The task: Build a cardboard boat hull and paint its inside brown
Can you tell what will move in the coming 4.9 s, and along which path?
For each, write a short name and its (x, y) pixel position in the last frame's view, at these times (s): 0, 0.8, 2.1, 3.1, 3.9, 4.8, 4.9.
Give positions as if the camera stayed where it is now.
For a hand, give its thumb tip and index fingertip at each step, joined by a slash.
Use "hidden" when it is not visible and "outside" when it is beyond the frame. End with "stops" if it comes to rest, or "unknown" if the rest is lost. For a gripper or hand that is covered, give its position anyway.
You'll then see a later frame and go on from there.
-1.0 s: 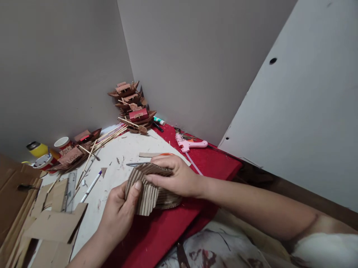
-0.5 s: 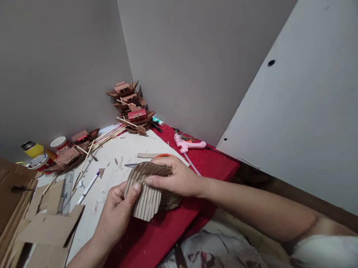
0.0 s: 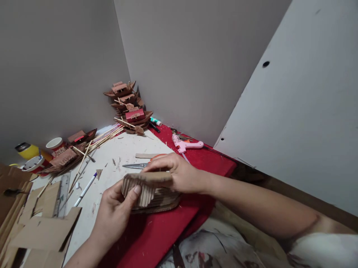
curved corrugated cardboard piece: (145, 185) (176, 182) (137, 188) (139, 188) (142, 203) (144, 191) (145, 191)
cardboard boat hull: (159, 201) (149, 196) (123, 210) (123, 205) (130, 203) (130, 211) (130, 211)
left hand: (139, 189)/(142, 186) (131, 190)/(137, 188) (125, 191)/(134, 191) (124, 191)/(128, 173) (128, 193)/(134, 197) (128, 196)/(133, 200) (127, 196)/(134, 198)
right hand: (148, 180)/(142, 179) (173, 173)/(167, 176) (135, 185)/(143, 183) (145, 190)/(151, 191) (144, 201)/(133, 192) (147, 191)/(133, 171) (148, 191)/(136, 169)

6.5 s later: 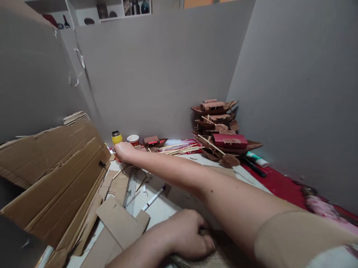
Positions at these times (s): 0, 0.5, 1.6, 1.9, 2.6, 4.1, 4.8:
cardboard boat hull: (218, 253) (238, 262) (225, 184) (186, 196) (182, 234) hidden outside
red paper cup of brown paint: (118, 156) (148, 145) (191, 169) stops
blue paintbrush: (136, 142) (136, 142) (136, 142) (136, 142) (188, 154) (258, 227) (257, 229)
left hand: (212, 245)/(218, 249) (211, 243)/(210, 251) (180, 170)/(191, 164) (168, 173)/(178, 165) (170, 198)/(183, 199) unknown
right hand: (113, 156)/(114, 151) (151, 140)/(154, 144) (259, 228)/(236, 189) (253, 207)/(241, 207) (194, 156)/(199, 162) (311, 235)/(283, 233) (321, 245)/(292, 244)

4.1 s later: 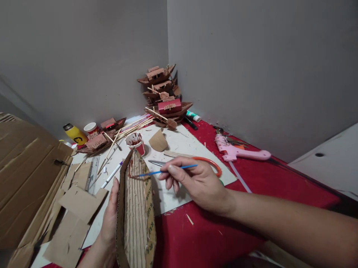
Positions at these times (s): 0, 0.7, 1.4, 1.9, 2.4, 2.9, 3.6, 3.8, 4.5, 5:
cardboard boat hull: hidden (135, 215) (133, 217) (128, 207) (126, 200) (127, 196) (135, 208) (135, 209) (133, 207) (131, 206)
blue paintbrush: (163, 171) (167, 173) (171, 187) (173, 155) (131, 134) (144, 124) (161, 148) (160, 151) (163, 164) (160, 182)
right hand: (169, 167)/(162, 172) (172, 172)/(164, 176) (173, 178)/(166, 184) (173, 152)/(168, 157) (131, 136)/(133, 140) (145, 117)/(145, 122) (164, 141)/(164, 143) (163, 146)/(164, 148) (163, 160)/(159, 161) (162, 171)/(160, 176)

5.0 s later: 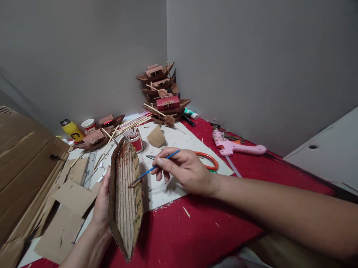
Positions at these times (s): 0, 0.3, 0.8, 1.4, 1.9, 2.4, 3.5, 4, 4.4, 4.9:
cardboard boat hull: (126, 198) (129, 201) (125, 194) (115, 182) (120, 183) (124, 193) (126, 196) (128, 199) (126, 198) (123, 193)
blue paintbrush: (154, 168) (154, 169) (152, 173) (131, 127) (148, 120) (150, 149) (149, 188) (150, 180) (152, 173) (153, 173)
left hand: (117, 172)/(126, 165) (123, 173)/(132, 167) (117, 171)/(130, 166) (105, 168)/(119, 161) (112, 171)/(126, 166) (114, 172)/(130, 171) (120, 177)/(132, 169) (126, 178)/(134, 171) (124, 178)/(130, 170) (116, 175)/(125, 167)
right hand: (157, 159)/(155, 165) (156, 160)/(155, 166) (156, 160)/(155, 166) (131, 130)/(133, 134) (147, 115)/(147, 118) (155, 139)/(155, 143) (151, 177)/(151, 182) (154, 170)/(152, 176) (155, 167)/(153, 174) (156, 160)/(156, 168)

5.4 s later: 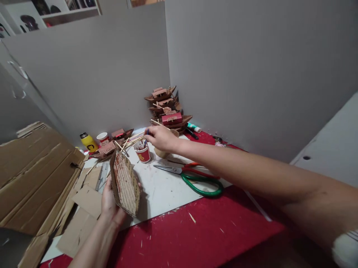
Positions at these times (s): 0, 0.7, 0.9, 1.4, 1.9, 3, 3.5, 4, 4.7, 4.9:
cardboard boat hull: (125, 183) (130, 183) (135, 188) (140, 195) (139, 197) (139, 196) (121, 178) (125, 179) (137, 193) (137, 194)
blue paintbrush: (146, 134) (159, 132) (164, 144) (171, 158) (172, 164) (175, 147) (144, 136) (153, 132) (164, 157) (163, 169)
left hand: (118, 176)/(130, 169) (123, 175)/(136, 170) (125, 176)/(138, 171) (131, 181)/(137, 174) (133, 181)/(137, 174) (132, 180)/(141, 175) (115, 174)/(123, 167) (119, 174)/(127, 166) (132, 180)/(138, 173) (131, 181)/(138, 174)
right hand: (146, 136)/(146, 139) (159, 126)/(161, 130) (167, 135)/(169, 141) (173, 156)/(172, 159) (173, 163)/(170, 167) (177, 146)/(173, 149) (144, 140)/(145, 142) (154, 128)/(153, 131) (169, 149)/(170, 152) (167, 160)/(168, 163)

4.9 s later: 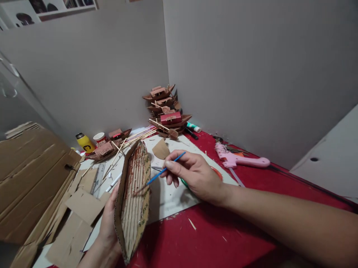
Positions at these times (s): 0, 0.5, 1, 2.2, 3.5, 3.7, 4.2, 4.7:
cardboard boat hull: (133, 199) (136, 196) (137, 197) (136, 200) (122, 182) (125, 185) (134, 196) (135, 198)
blue paintbrush: (159, 173) (157, 189) (164, 174) (170, 157) (151, 132) (160, 134) (167, 150) (168, 156)
left hand: (126, 185)/(134, 178) (130, 185)/(135, 175) (131, 187)/(139, 179) (131, 190)/(136, 179) (116, 178)/(123, 168) (118, 180)/(126, 170) (127, 186)/(139, 181) (129, 188)/(133, 178)
right hand: (164, 164)/(165, 167) (162, 173)/(164, 177) (164, 175)/(164, 177) (172, 159)/(169, 162) (153, 127)/(152, 131) (161, 129)/(161, 135) (170, 144)/(171, 148) (171, 155)/(172, 156)

